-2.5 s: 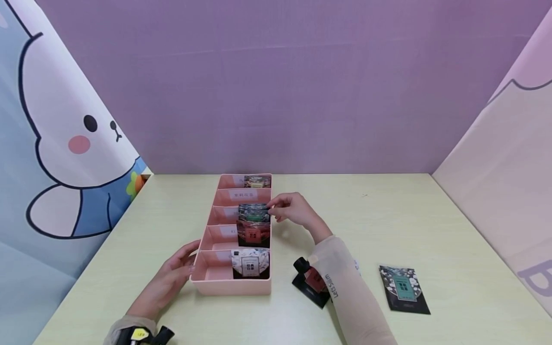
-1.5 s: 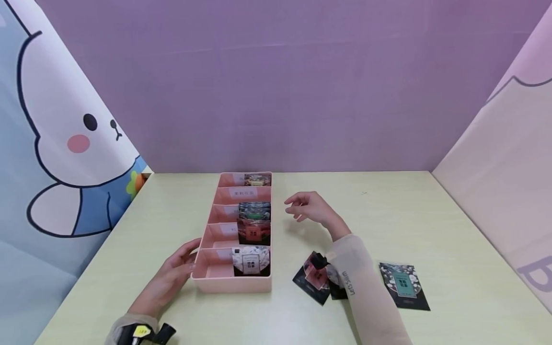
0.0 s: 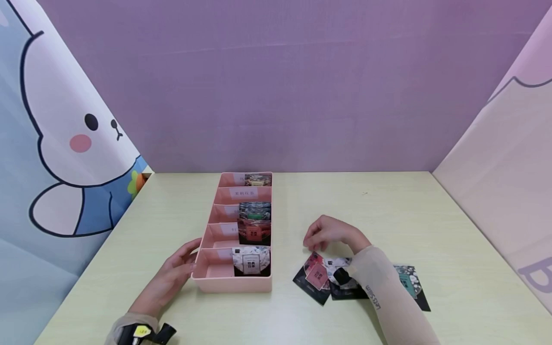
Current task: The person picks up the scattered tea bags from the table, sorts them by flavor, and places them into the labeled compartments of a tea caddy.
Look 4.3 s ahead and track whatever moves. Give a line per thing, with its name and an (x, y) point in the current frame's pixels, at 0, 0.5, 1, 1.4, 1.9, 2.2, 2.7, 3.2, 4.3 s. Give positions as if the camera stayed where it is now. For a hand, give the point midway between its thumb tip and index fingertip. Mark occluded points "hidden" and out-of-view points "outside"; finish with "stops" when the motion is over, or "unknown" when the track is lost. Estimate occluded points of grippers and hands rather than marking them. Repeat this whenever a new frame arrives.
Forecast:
red and black tea bag: (316, 278) (316, 278) (316, 279) (313, 275) (309, 266) (308, 259) (305, 248) (302, 231) (270, 211)
right hand: (304, 245) (309, 253) (311, 254) (311, 253) (310, 246) (311, 239) (308, 228) (304, 210) (272, 192)

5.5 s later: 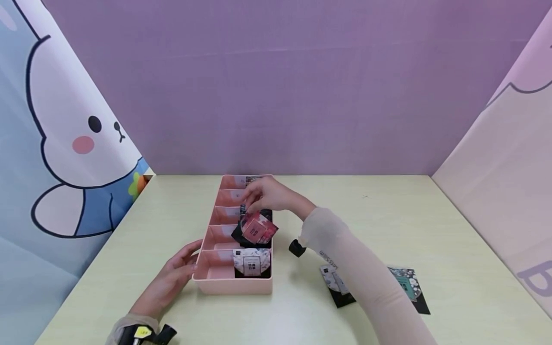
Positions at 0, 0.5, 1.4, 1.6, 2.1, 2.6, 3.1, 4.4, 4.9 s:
right hand: (242, 208) (234, 213) (231, 227) (232, 225) (235, 226) (247, 228) (265, 225) (321, 246) (333, 253)

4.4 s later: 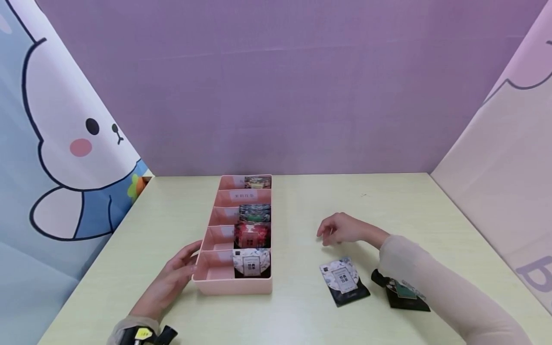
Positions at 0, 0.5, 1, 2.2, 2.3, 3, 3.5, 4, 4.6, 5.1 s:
white and black tea bag: (344, 281) (344, 281) (344, 281) (340, 280) (339, 279) (332, 273) (327, 262) (323, 250) (322, 233) (319, 226)
right hand: (321, 241) (333, 248) (338, 255) (342, 261) (342, 261) (338, 254) (335, 246) (335, 234) (338, 220) (336, 214)

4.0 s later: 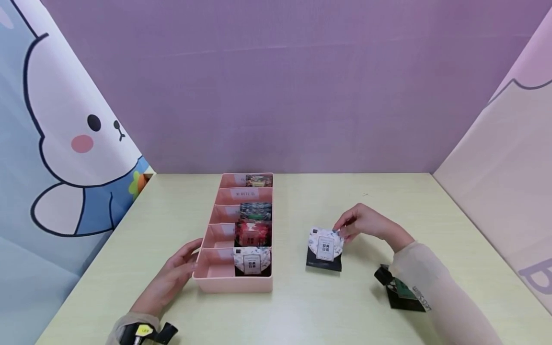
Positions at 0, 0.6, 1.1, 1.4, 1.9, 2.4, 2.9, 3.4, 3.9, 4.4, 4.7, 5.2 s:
white and black tea bag: (325, 249) (324, 233) (321, 227) (316, 224) (297, 220) (276, 224) (259, 231) (253, 241) (253, 253) (251, 261) (252, 264) (251, 267)
right hand: (336, 234) (339, 220) (337, 214) (333, 211) (315, 206) (291, 208) (277, 215) (268, 223) (264, 234) (263, 246) (262, 251) (264, 251)

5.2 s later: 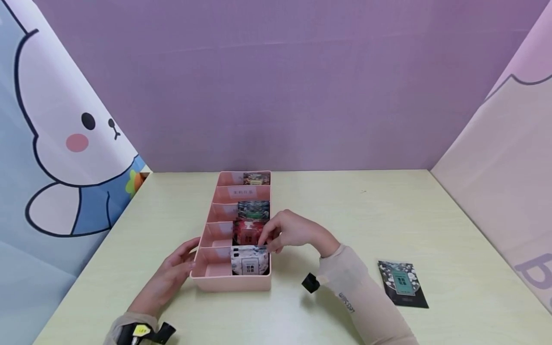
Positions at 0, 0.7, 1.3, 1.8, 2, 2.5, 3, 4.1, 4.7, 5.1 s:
teal and black floral tea bag: (402, 284) (402, 284) (402, 284) (402, 284) (402, 284) (402, 284) (402, 284) (401, 287) (388, 275) (379, 264)
right hand: (262, 249) (268, 241) (297, 240) (319, 241) (326, 243) (349, 245) (370, 252) (377, 265) (373, 250) (366, 238)

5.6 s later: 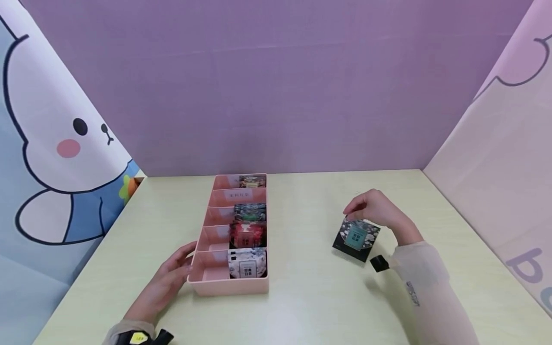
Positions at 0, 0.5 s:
teal and black floral tea bag: (356, 239) (328, 211)
right hand: (344, 217) (318, 191)

